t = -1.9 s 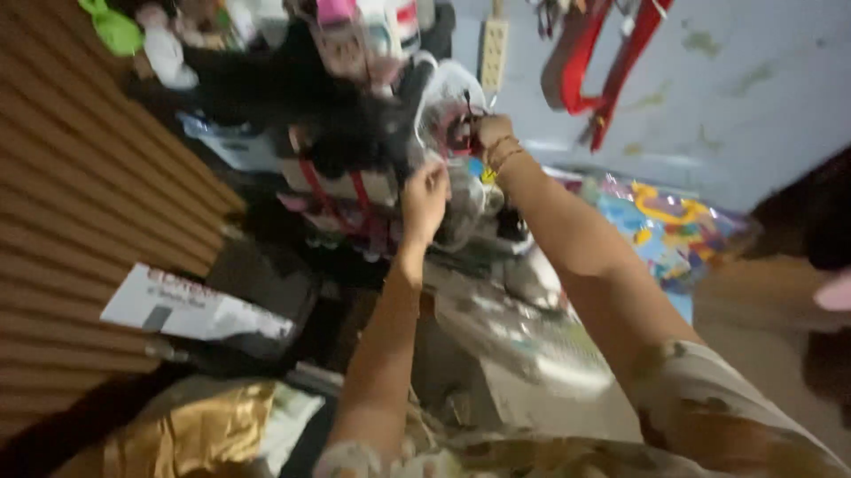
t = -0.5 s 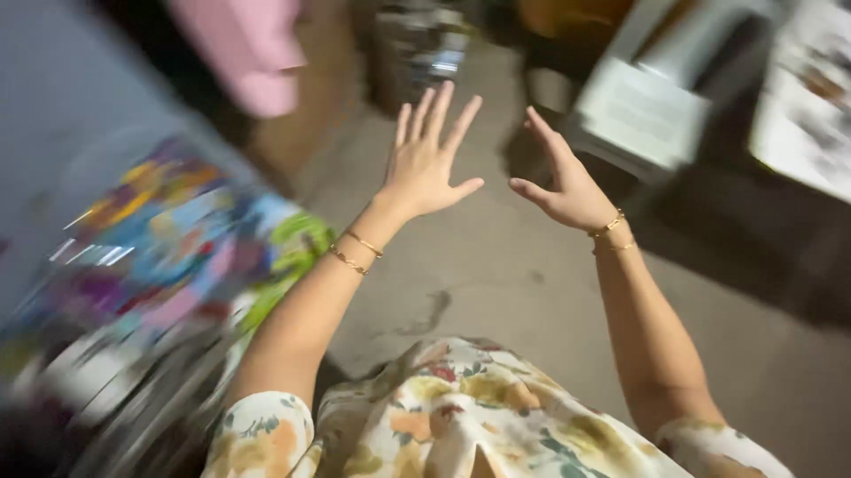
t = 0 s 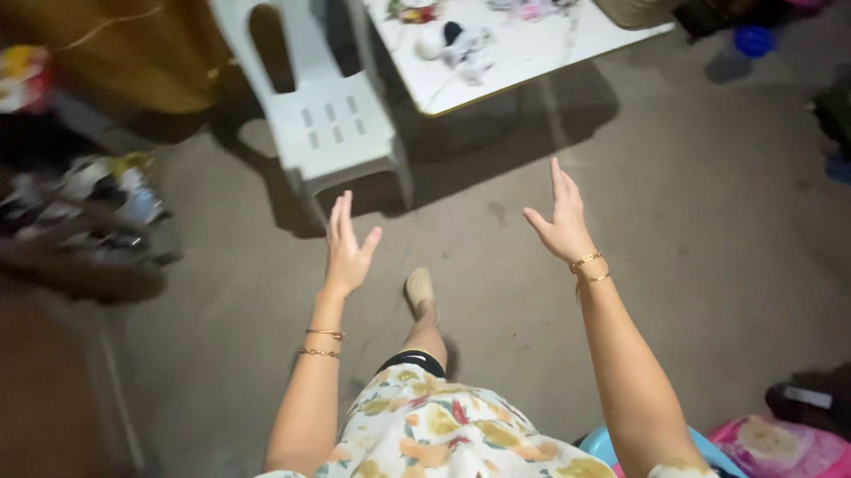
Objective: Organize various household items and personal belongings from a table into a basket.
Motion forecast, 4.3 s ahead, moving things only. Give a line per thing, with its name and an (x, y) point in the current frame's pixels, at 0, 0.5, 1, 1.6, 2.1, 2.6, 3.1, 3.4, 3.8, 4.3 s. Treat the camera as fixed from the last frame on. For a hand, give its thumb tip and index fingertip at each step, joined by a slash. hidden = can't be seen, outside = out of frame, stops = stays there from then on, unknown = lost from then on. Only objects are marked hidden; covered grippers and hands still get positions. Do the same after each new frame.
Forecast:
left hand: (384, 229)/(350, 189) (421, 86)/(417, 80) outside outside outside outside outside outside outside outside
right hand: (523, 212)/(555, 156) (568, 80)/(592, 46) outside outside outside outside outside outside outside outside

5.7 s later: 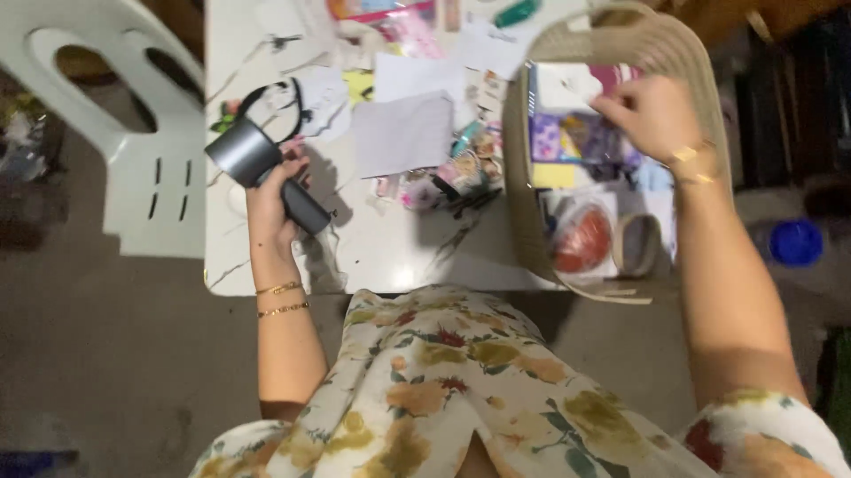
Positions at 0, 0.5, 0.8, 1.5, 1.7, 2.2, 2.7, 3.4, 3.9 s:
dark gray handheld fan: (261, 167) (239, 227) (256, 195) (98, 190) (138, 191) (254, 85) (248, 68) (187, 64) (136, 133)
small green bottle: (517, 12) (517, 12) (517, 12) (517, 12) (517, 12) (517, 12) outside outside (287, 115)
clear tube with pink cap: (452, 13) (452, 13) (452, 13) (452, 13) (452, 13) (452, 13) (452, 13) outside (262, 53)
white paper sheet: (403, 134) (391, 138) (363, 160) (346, 160) stops
plain white envelope: (419, 74) (419, 74) (419, 74) (400, 86) (398, 69) stops
white paper marked Love: (495, 44) (495, 44) (495, 44) (495, 44) (495, 44) (454, 31) (462, 7) stops
left hand: (295, 163)/(292, 148) (271, 220)/(264, 217) (288, 193)/(283, 188) (128, 175)/(133, 189) (169, 181)/(172, 188) (278, 87)/(276, 97) (275, 73)/(270, 81) (219, 66)/(216, 78) (184, 124)/(161, 109)
right hand: (597, 106)/(613, 107) (416, 143)/(423, 118) (406, 199)/(401, 164) (409, 123)/(406, 103) (426, 65)/(426, 57) (475, 23)/outside (508, 3)/(518, 5) outside (276, 113)/(275, 112)

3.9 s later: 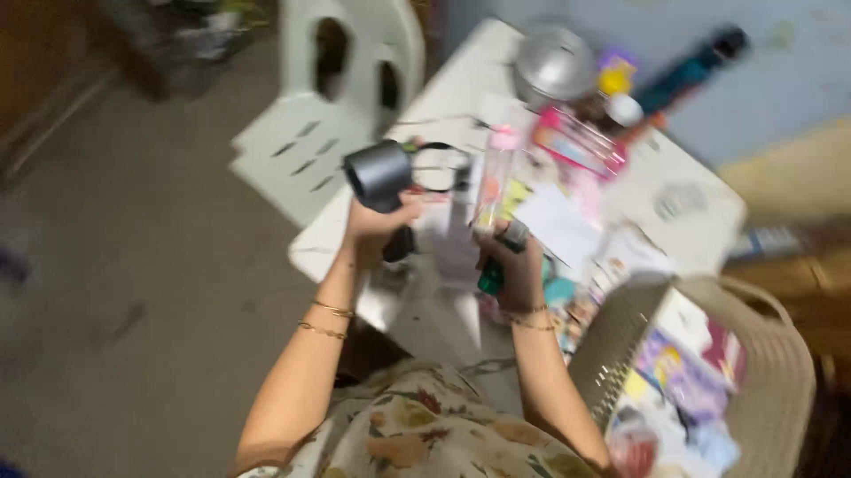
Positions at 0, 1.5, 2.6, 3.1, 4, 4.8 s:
dark gray handheld fan: (380, 186) outside hidden hidden outside outside
small green bottle: (501, 259) outside outside hidden hidden hidden
clear tube with pink cap: (495, 179) outside outside outside outside outside
left hand: (419, 205)/(410, 183) outside unknown
right hand: (484, 240)/(481, 236) outside unknown

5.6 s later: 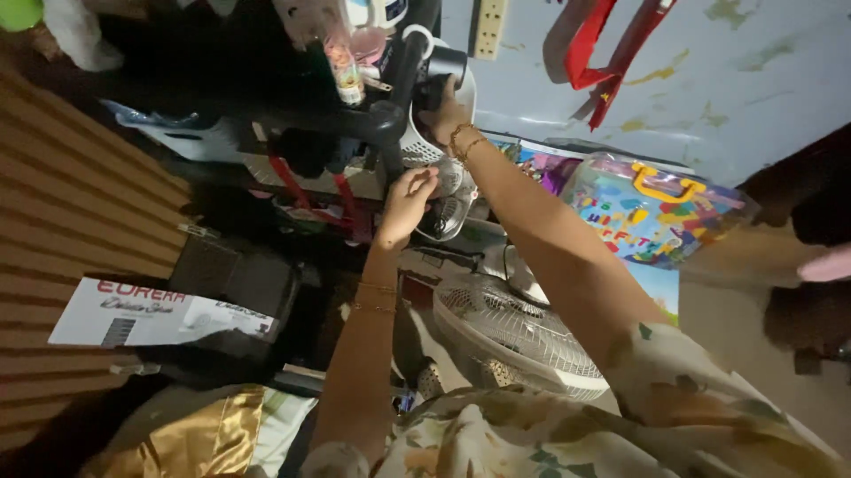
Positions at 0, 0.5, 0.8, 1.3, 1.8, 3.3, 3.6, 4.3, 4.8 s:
left hand: (433, 176)/(436, 168) (440, 158)/(441, 164) (438, 153)/(444, 156) (453, 167)/(456, 174) (438, 162)/(437, 136) (515, 155)/(507, 140) (689, 256)/(685, 227) outside outside
right hand: (418, 117)/(455, 71) (422, 118)/(449, 73) (420, 130)/(448, 87) (450, 114)/(452, 103) (451, 89)/(467, 45) (539, 167)/(560, 119) (669, 338)/(681, 289) outside outside

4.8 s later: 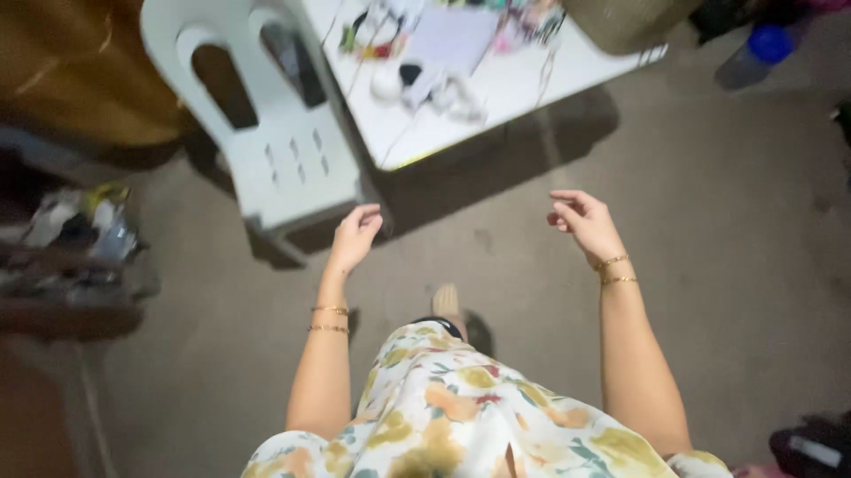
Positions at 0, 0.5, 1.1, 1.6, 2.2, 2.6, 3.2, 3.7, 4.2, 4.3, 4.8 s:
round white ball: (386, 85) (386, 85) (371, 90) (358, 52) (413, 70) (404, 57) (409, 75) stops
black sock: (410, 74) (410, 74) (397, 76) (422, 0) outside outside outside stops
black and floral headbands: (372, 33) (372, 33) (372, 33) (372, 33) (372, 33) (372, 33) (360, 35) (385, 48) outside outside (376, 12)
left hand: (378, 219)/(376, 207) (425, 91)/(421, 92) (375, 96)/(359, 75) (345, 31)/(347, 36) (427, 58)/(398, 39) (419, 34)/(402, 29) (372, 35)/(364, 33) (363, 50)/(344, 69) outside outside outside
right hand: (558, 200)/(552, 190) (560, 68)/(554, 68) (413, 78)/(406, 80) (429, 23)/(426, 19) (462, 19)/(461, 10) outside (390, 33)/(378, 31) (403, 43)/(389, 35) outside outside outside

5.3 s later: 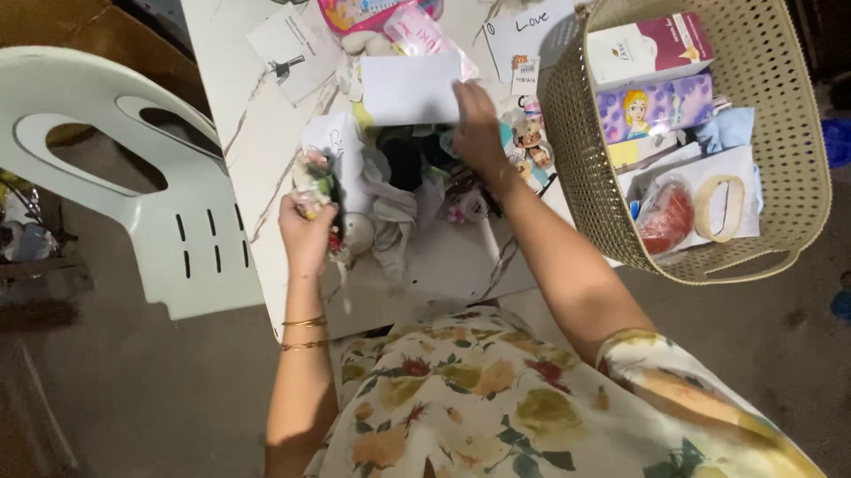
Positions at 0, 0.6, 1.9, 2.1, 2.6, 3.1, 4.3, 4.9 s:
black and floral headbands: (318, 190) (323, 168) (310, 169) (313, 170) (307, 177) stops
small white hair clip: (305, 136) (305, 136) (305, 136) (305, 136) (305, 136) (207, 259) hidden hidden
black-handled scissors: (399, 142) (399, 142) (399, 142) (399, 142) (399, 142) (399, 142) (399, 142) (432, 157)
left hand: (330, 207)/(318, 193) (337, 193)/(313, 182) (328, 198)/(321, 171) (326, 211)/(312, 179) (190, 269)/(191, 268) (210, 277)/(200, 252) (385, 128)/(358, 104) (425, 163)/(411, 159)
right hand: (459, 130)/(450, 86) (444, 112)/(473, 72) (398, 159)/(392, 148) (396, 160)/(398, 156) (386, 165)/(377, 158) (188, 252)/(164, 217) (490, 195)/(487, 185) (566, 227)/(561, 208)

